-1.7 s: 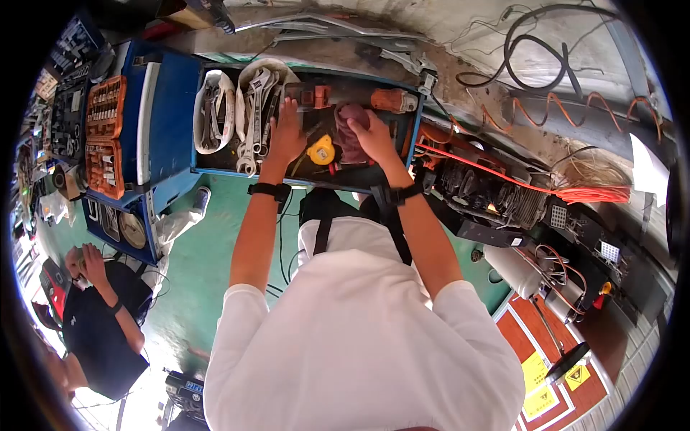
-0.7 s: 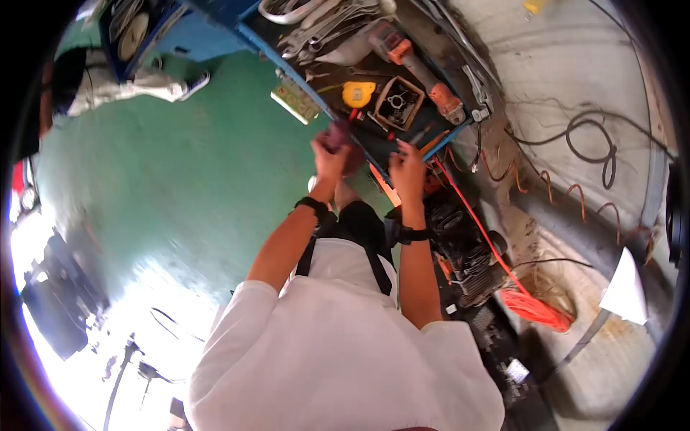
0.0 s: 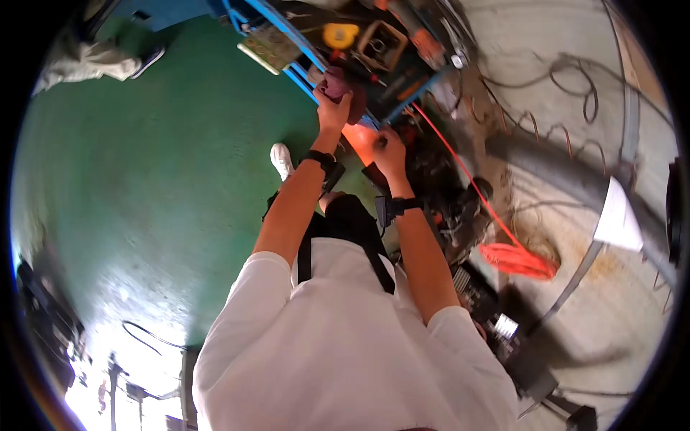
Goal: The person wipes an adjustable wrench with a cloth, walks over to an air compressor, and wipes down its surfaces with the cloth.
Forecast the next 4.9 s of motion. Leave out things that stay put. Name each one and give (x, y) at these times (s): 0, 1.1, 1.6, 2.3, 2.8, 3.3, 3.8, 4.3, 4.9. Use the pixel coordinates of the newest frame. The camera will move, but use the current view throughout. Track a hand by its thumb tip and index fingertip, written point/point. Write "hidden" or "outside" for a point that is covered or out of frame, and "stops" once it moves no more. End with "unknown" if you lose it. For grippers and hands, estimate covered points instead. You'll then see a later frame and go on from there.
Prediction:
maroon cloth: (345, 93) (436, 252) (442, 254) (443, 253) (430, 245) (439, 256) (436, 241) (432, 223) (444, 251)
left hand: (351, 94)/(325, 88) (498, 347)/(504, 346) (495, 381)/(499, 388) (499, 379)/(504, 383) (473, 365)/(473, 374) (407, 237)/(421, 218) (400, 230)/(412, 213) stops
right hand: (376, 137)/(378, 135) (437, 261)/(443, 254) (436, 260)/(444, 254) (437, 255)/(442, 250) (431, 241)/(434, 238) (433, 259)/(439, 252) (431, 247)/(437, 241) (422, 237)/(432, 224) (432, 263)/(442, 252)

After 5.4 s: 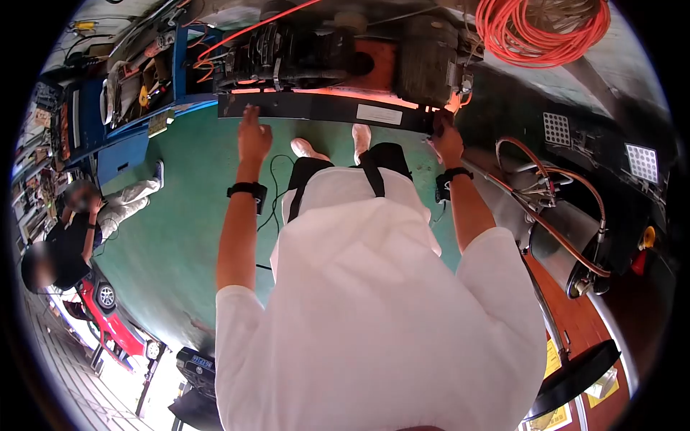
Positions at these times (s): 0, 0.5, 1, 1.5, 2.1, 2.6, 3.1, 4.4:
maroon cloth: (440, 125) (429, 122) (354, 126) (262, 125) (245, 131) (197, 125) (220, 103) (209, 117)
left hand: (260, 125)/(252, 105) (298, 136)/(294, 109) (351, 147)/(338, 101) (262, 138)/(244, 125) (254, 139)/(239, 121) (195, 135)/(194, 126) (220, 106)/(220, 107) (205, 127)/(211, 109)
right hand: (429, 135)/(436, 116) (420, 129)/(431, 104) (357, 123)/(350, 99) (329, 124)/(316, 107) (295, 135)/(280, 120) (263, 134)/(251, 112) (258, 138)/(249, 111) (249, 138)/(247, 110)

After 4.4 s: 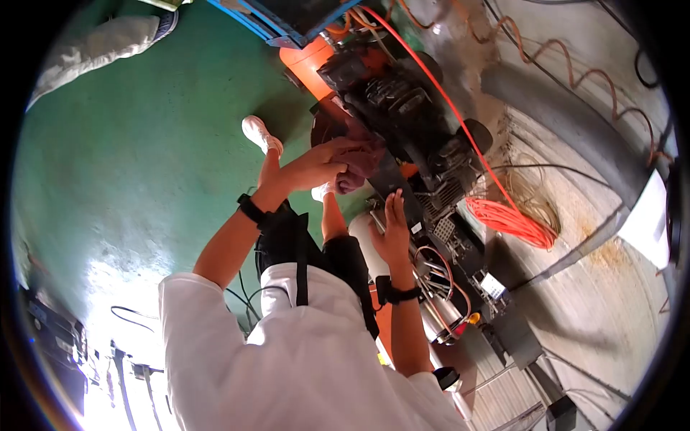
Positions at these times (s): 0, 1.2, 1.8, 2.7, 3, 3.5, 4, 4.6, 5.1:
maroon cloth: (357, 162) (412, 222) (423, 237) (416, 244) (420, 240) (421, 237) (418, 233) (407, 219) (411, 238)
left hand: (340, 168)/(359, 146) (402, 230)/(411, 220) (405, 203)/(415, 190) (405, 173)/(408, 172) (404, 175)/(408, 171) (406, 175)/(409, 172) (407, 174)/(410, 170) (410, 178)/(412, 174) (370, 261)/(374, 250)
right hand: (374, 224)/(394, 197) (393, 242)/(422, 220) (413, 240)/(429, 233) (413, 246)/(426, 238) (421, 242)/(426, 236) (414, 241)/(430, 229) (416, 243)/(428, 231) (409, 230)/(421, 216) (417, 245)/(423, 230)

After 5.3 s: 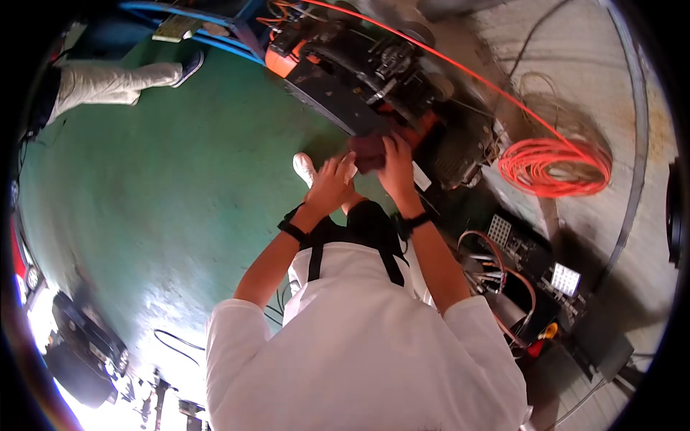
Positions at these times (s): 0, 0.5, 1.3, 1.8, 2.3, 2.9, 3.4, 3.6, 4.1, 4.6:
maroon cloth: (369, 152) (401, 163) (437, 214) (438, 211) (436, 210) (449, 211) (446, 216) (435, 207) (441, 224) (446, 214)
left hand: (351, 184)/(352, 158) (372, 170)/(375, 137) (380, 170)/(377, 138) (375, 170)/(376, 138) (397, 166)/(375, 136) (380, 162)/(363, 129) (374, 163)/(366, 130) stops
right hand: (380, 163)/(384, 137) (404, 178)/(411, 161) (441, 226)/(447, 212) (443, 222)/(449, 209) (440, 218)/(446, 207) (447, 219)/(458, 209) (447, 227)/(457, 215) (437, 219)/(441, 206) (443, 234)/(447, 221) (448, 226)/(452, 214)

